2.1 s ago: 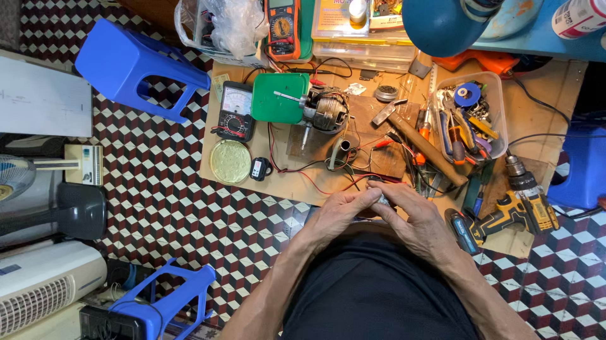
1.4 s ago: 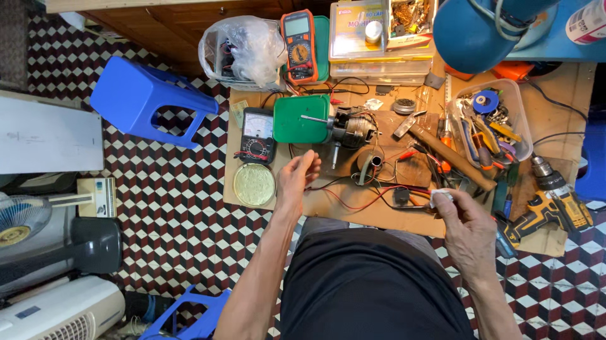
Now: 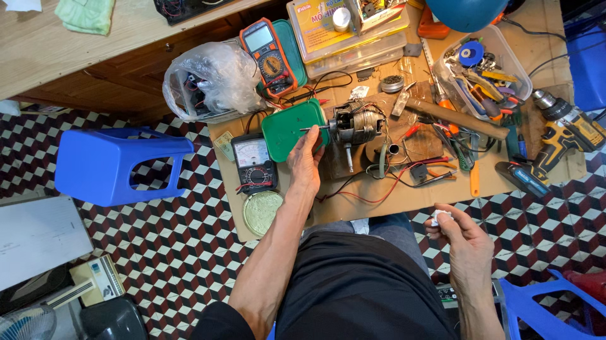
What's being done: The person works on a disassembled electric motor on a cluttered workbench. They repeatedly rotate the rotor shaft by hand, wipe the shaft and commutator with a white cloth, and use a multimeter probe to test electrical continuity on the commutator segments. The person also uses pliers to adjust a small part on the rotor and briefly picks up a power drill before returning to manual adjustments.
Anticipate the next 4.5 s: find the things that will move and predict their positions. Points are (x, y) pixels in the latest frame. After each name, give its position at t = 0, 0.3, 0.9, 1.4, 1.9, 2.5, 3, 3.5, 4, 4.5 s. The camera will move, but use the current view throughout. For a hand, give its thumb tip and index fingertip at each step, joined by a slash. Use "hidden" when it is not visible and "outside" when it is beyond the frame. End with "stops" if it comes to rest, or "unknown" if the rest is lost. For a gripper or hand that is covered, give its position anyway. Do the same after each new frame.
small white cloth: (439, 217) (441, 217) (441, 218) (440, 221) (426, 205) (423, 205) (420, 197) (419, 192) (437, 186) (448, 182)
electric fan motor with shaft: (357, 124) (357, 123) (357, 122) (358, 117) (358, 116) (357, 120) (354, 110) (351, 106) (346, 103) (338, 110)
left hand: (314, 131)/(313, 132) (312, 131)/(311, 132) (309, 136)/(319, 144) (361, 144)/(352, 93) (358, 137)/(359, 93) (360, 138)/(356, 95) (361, 131)/(358, 93) (357, 126)/(354, 83) (356, 125)/(351, 79) (351, 128)/(349, 82)
right hand: (443, 216)/(438, 207) (445, 216)/(440, 206) (445, 218)/(439, 209) (443, 218)/(437, 208) (431, 203)/(421, 195) (425, 204)/(416, 197) (424, 197)/(417, 190) (422, 191)/(415, 184) (442, 185)/(432, 177) (453, 180)/(442, 173)

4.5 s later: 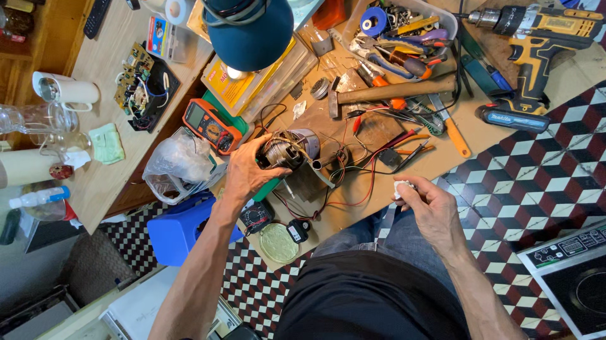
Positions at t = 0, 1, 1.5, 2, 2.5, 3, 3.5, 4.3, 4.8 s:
small white cloth: (401, 189) (405, 166) (407, 160) (415, 130) (419, 87) (388, 109) (389, 92) (391, 61) (391, 61)
electric fan motor with shaft: (281, 155) (283, 156) (282, 159) (285, 167) (283, 172) (280, 178) stops
left hand: (289, 173)/(270, 134) (289, 178)/(269, 137) (290, 179)/(269, 140) (291, 187)/(271, 149) (286, 189)/(248, 157) (257, 240)/(241, 232) (259, 277)/(246, 269) (275, 220)/(276, 211) (273, 219)/(277, 209)
right hand: (403, 187)/(396, 179) (405, 160)/(399, 156) (407, 155)/(401, 152) (413, 127)/(416, 128) (420, 87)/(420, 69) (400, 114)/(395, 105) (385, 108)/(387, 104) (403, 189)/(411, 164) (365, 198)/(368, 175)

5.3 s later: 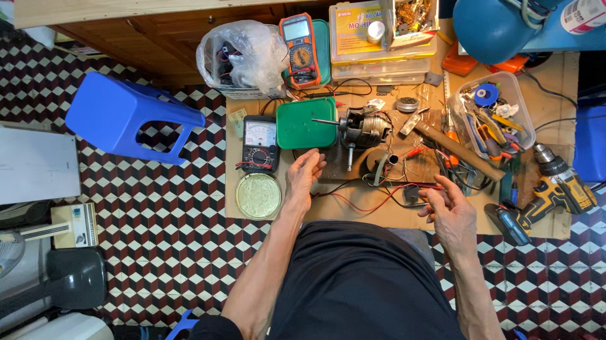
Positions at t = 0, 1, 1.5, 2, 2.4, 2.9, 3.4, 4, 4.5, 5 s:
electric fan motor with shaft: (365, 127) (364, 127) (366, 126) (367, 126) (367, 126) (378, 110) (368, 114) stops
left hand: (315, 155)/(317, 151) (328, 122)/(326, 123) (329, 120)/(328, 119) (331, 120)/(330, 119) (331, 120)/(331, 120) (333, 119)/(337, 117) (326, 135)/(336, 135) (326, 141)/(334, 139) (321, 137)/(314, 129) (332, 142)/(318, 134)
right hand: (431, 191)/(435, 175) (431, 193)/(435, 179) (430, 193)/(435, 178) (429, 193)/(433, 179) (398, 206)/(399, 191) (336, 227)/(331, 220) (342, 236)/(340, 231) (342, 236)/(340, 229) (341, 229)/(339, 225) (339, 219)/(336, 216)

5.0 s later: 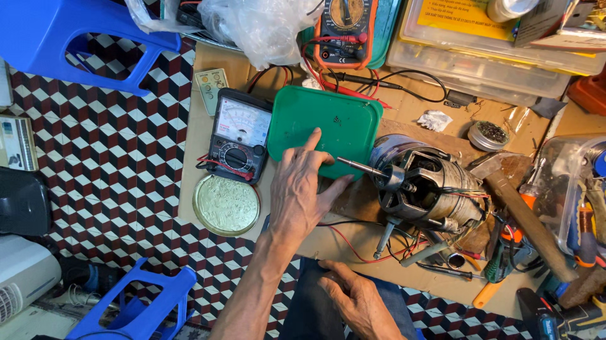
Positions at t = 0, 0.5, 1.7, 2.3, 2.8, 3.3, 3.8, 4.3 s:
left hand: (347, 181)/(327, 161) (343, 186)/(325, 167) outside/(462, 302) outside outside outside outside/(604, 306) outside
right hand: (323, 284)/(322, 266) (324, 287)/(323, 268) (498, 337)/(493, 304) outside outside outside outside outside

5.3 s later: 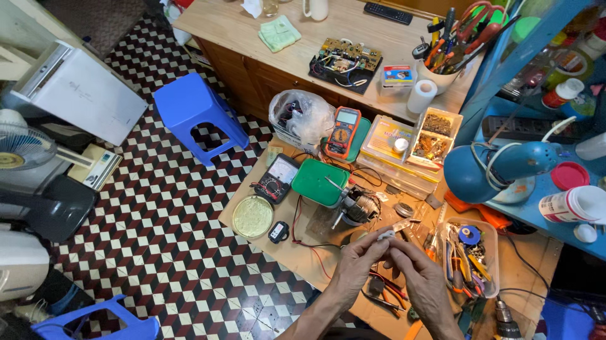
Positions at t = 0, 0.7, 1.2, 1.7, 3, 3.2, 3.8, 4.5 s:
small white cloth: (386, 235) (298, 304) outside outside outside (331, 327) (349, 237) (466, 232)
left hand: (384, 241)/(393, 231) (301, 294)/(312, 281) outside/(282, 337) outside outside (323, 322)/(334, 316) (340, 235)/(349, 238) (306, 201)/(310, 197)
right hand: (396, 253)/(387, 243) (312, 300)/(299, 282) outside/(268, 336) outside outside/(318, 333) (340, 332)/(329, 310) (348, 248)/(352, 230) (469, 232)/(472, 225)

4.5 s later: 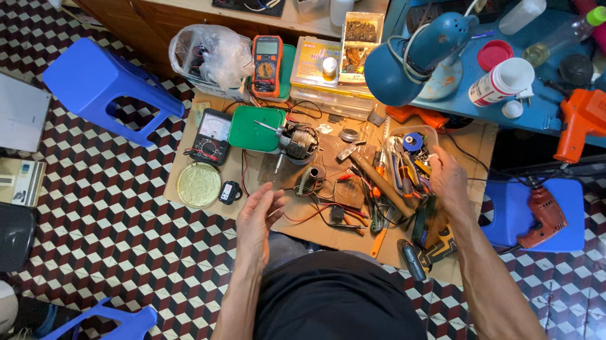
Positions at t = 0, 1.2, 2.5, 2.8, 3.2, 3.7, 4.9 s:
small white cloth: (431, 158) (404, 140) stops
left hand: (267, 194)/(271, 185) (264, 152)/(265, 153) (261, 123)/(264, 125) stops
right hand: (434, 156)/(435, 147) (310, 183)/(307, 186) (268, 156)/(270, 170) stops

